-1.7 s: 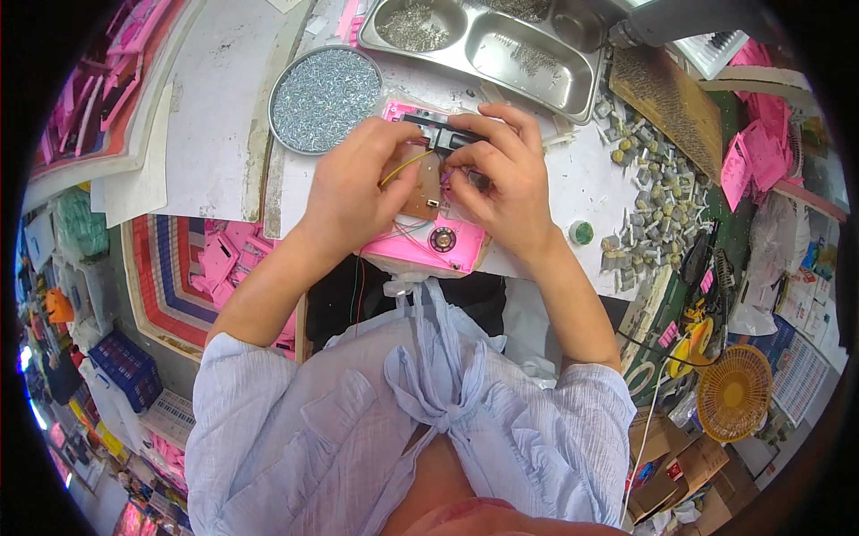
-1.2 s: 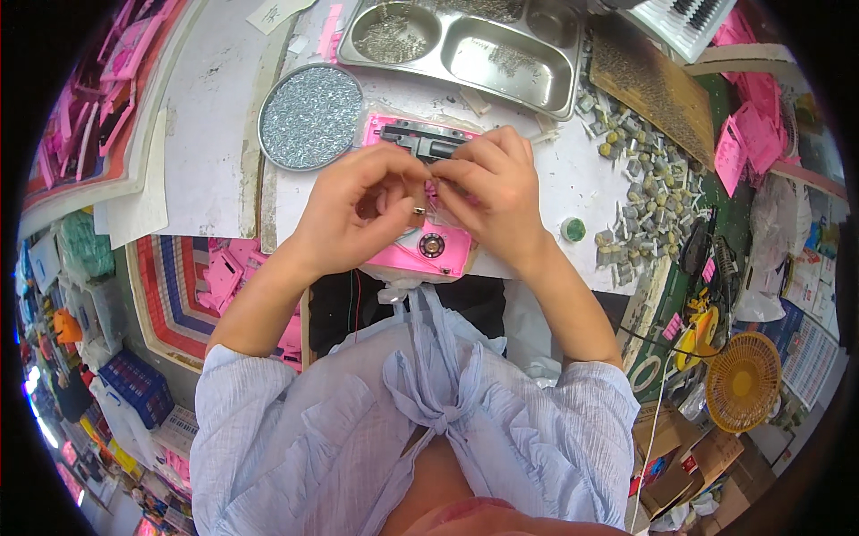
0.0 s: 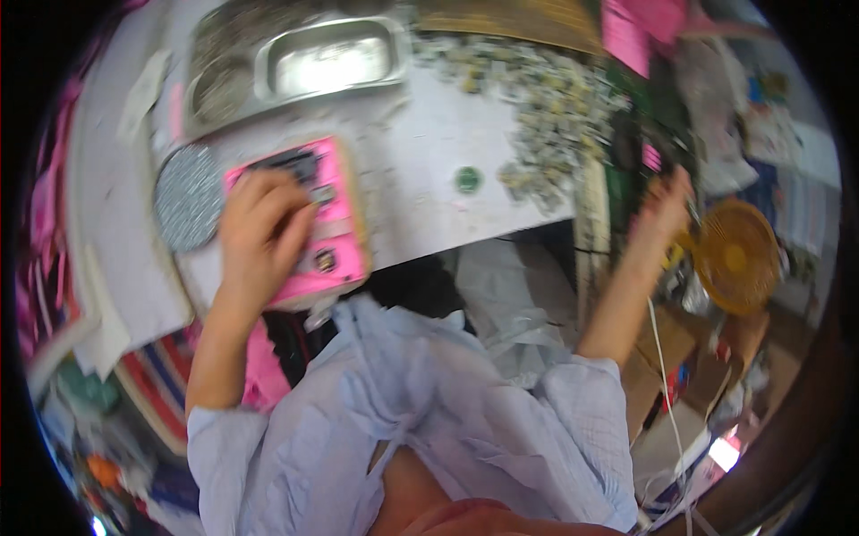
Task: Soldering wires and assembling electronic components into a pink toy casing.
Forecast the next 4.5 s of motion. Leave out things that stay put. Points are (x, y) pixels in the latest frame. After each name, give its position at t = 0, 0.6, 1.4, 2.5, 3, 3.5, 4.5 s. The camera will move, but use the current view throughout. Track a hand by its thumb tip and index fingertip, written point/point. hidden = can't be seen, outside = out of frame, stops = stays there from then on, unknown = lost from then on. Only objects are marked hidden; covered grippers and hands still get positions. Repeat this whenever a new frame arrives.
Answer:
black soldering iron: (675, 167) (412, 225) (395, 221) (410, 195) (396, 198) (382, 198) (414, 190)
thin yellow wire: hidden (313, 202) (310, 203) hidden hidden hidden (291, 201)
left hand: (307, 211)/(297, 205) (320, 210)/(311, 203) (319, 212)/(310, 200) (318, 215)/(310, 202) (319, 206)/(313, 194) (320, 204)/(314, 191) (248, 226)/(226, 192)
right hand: (678, 172)/(676, 173) (428, 239)/(439, 216) (411, 238)/(422, 214) (438, 229)/(452, 198) (421, 228)/(434, 200) (406, 229)/(415, 203) (437, 206)/(452, 182)

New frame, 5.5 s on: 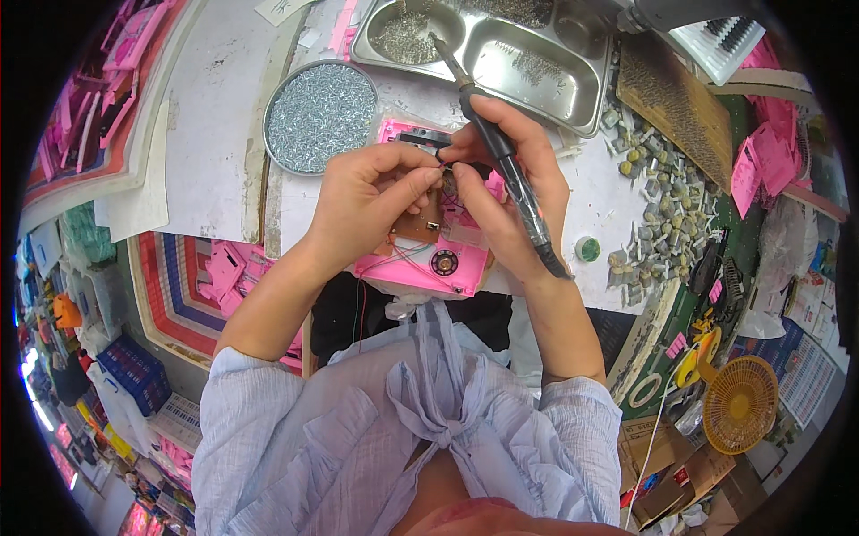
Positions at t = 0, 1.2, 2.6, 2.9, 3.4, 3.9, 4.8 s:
black soldering iron: (501, 150) (480, 160) (524, 259) (519, 263) (532, 259) (532, 254) (525, 247)
left hand: (432, 175)/(435, 170) (427, 166)/(426, 167) (430, 186)/(422, 177) stops
right hand: (459, 168)/(471, 104) (457, 173)/(462, 119) (501, 254)/(512, 232) (498, 254)/(498, 239) (515, 256)/(518, 234) (516, 250)/(516, 230) (505, 243)/(509, 221)

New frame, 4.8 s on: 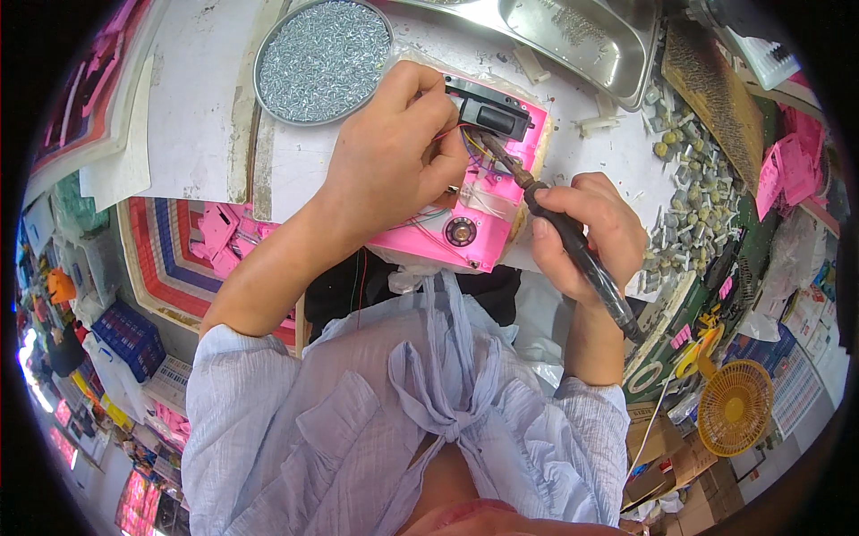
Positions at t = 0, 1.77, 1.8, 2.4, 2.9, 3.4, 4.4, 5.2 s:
black soldering iron: (560, 225) (543, 173) (546, 174) (541, 186) (545, 195) (592, 305) (566, 287) (596, 299)
thin white wires: (431, 216) (485, 181) (487, 181) (486, 182) (491, 185) (463, 213) (458, 217) (467, 216)
left hand: (451, 134)/(444, 129) (468, 189)/(460, 180) (469, 190)/(460, 180) (466, 185)/(471, 173) (476, 187)/(471, 177) (452, 211)/(458, 202) (448, 211)/(454, 200) (451, 212)/(463, 205)
right hand: (535, 217)/(545, 193) (502, 181)/(519, 134) (503, 180)/(517, 132) (497, 189)/(509, 149) (505, 208)/(506, 163) (567, 289)/(574, 260) (536, 276)/(537, 252) (570, 285)/(578, 256)

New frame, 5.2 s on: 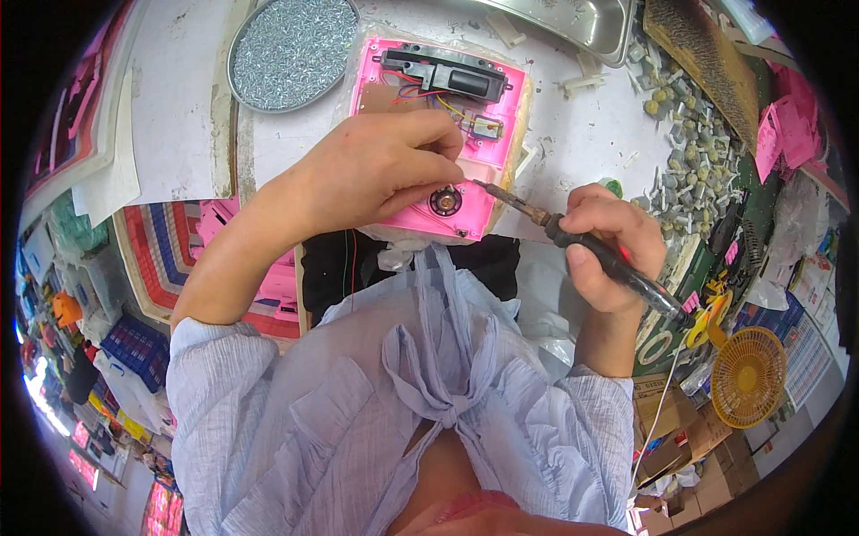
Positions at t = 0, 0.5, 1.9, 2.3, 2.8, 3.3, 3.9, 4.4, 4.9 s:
black soldering iron: (580, 245) (581, 246) (743, 313) (746, 315) (745, 265) stops
thin white wires: (451, 185) (449, 187) hidden hidden (402, 182) stops
left hand: (435, 184)/(446, 174) (438, 183)/(445, 175) (406, 182)/(417, 168) (390, 177)/(412, 163) (377, 186)/(398, 164) (436, 141)/(459, 118) (438, 143)/(465, 118) (448, 141)/(453, 125) (444, 122)/(460, 109)
right hand: (565, 249)/(570, 217) (565, 248)/(570, 218) (749, 312)/(755, 308) (756, 306)/(755, 307) (731, 276)/(725, 254) (484, 127)/(513, 135) (497, 126)/(511, 132) (499, 128)/(515, 137) (699, 96)/(692, 90)

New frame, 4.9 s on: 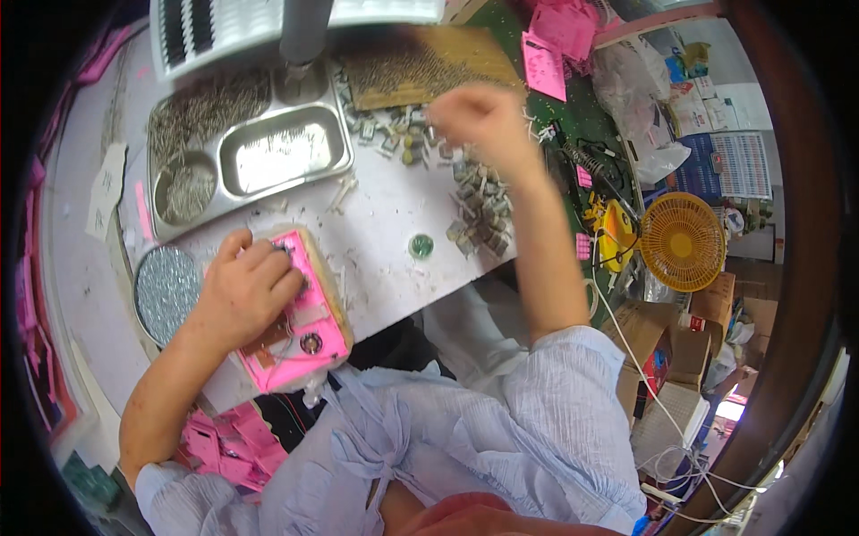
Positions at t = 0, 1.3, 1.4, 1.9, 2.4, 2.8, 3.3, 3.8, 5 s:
pink plastic back cover: (544, 66) (264, 195) (265, 216) (285, 291) (280, 310) stops
left hand: (284, 294)/(287, 280) (226, 288)/(198, 221) (233, 307)/(185, 244) (268, 353)/(232, 303) (265, 367)/(234, 322) (270, 366)/(237, 329) (175, 309)/(167, 307) (188, 312)/(183, 313) (306, 359)/(301, 353)
right hand: (437, 120)/(432, 119) (351, 227)/(341, 182) (333, 262)/(338, 190) (347, 331)/(336, 273) (339, 337)/(318, 284) (329, 337)/(305, 291) (297, 324)/(306, 294) (174, 253)/(176, 243) (351, 329)/(333, 306)

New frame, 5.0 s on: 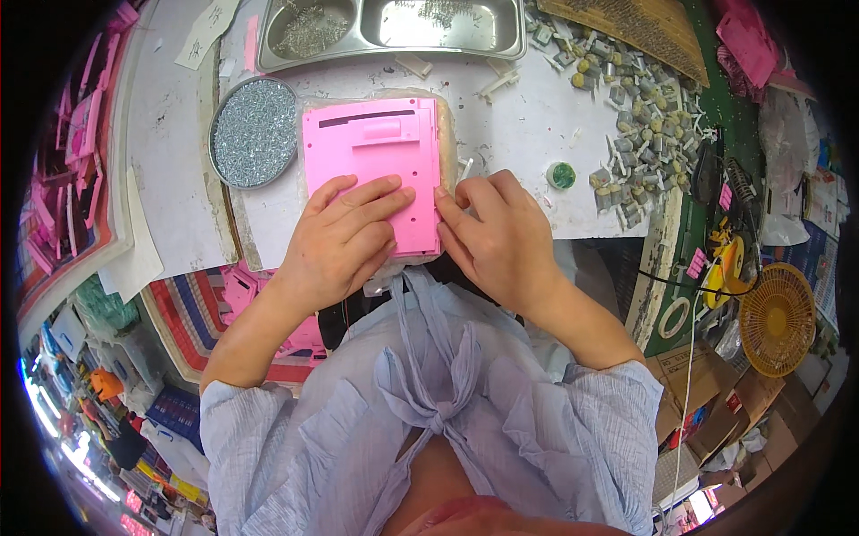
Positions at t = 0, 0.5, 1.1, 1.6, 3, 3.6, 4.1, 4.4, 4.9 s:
left hand: (385, 244)/(383, 235) (384, 233)/(380, 228) (387, 230)/(383, 225) (392, 228)/(386, 223) (322, 134)/(311, 135) (306, 128)/(301, 131) (283, 138)/(267, 131) (245, 140)/(235, 140) (245, 140)/(241, 138)
right hand: (450, 229)/(441, 195) (458, 221)/(445, 196) (456, 201)/(442, 165) (468, 156)/(460, 139) (356, 32)/(371, 34) (430, 101)/(436, 93) (281, 80)/(280, 70) (246, 89)/(253, 84) (422, 160)/(425, 147)

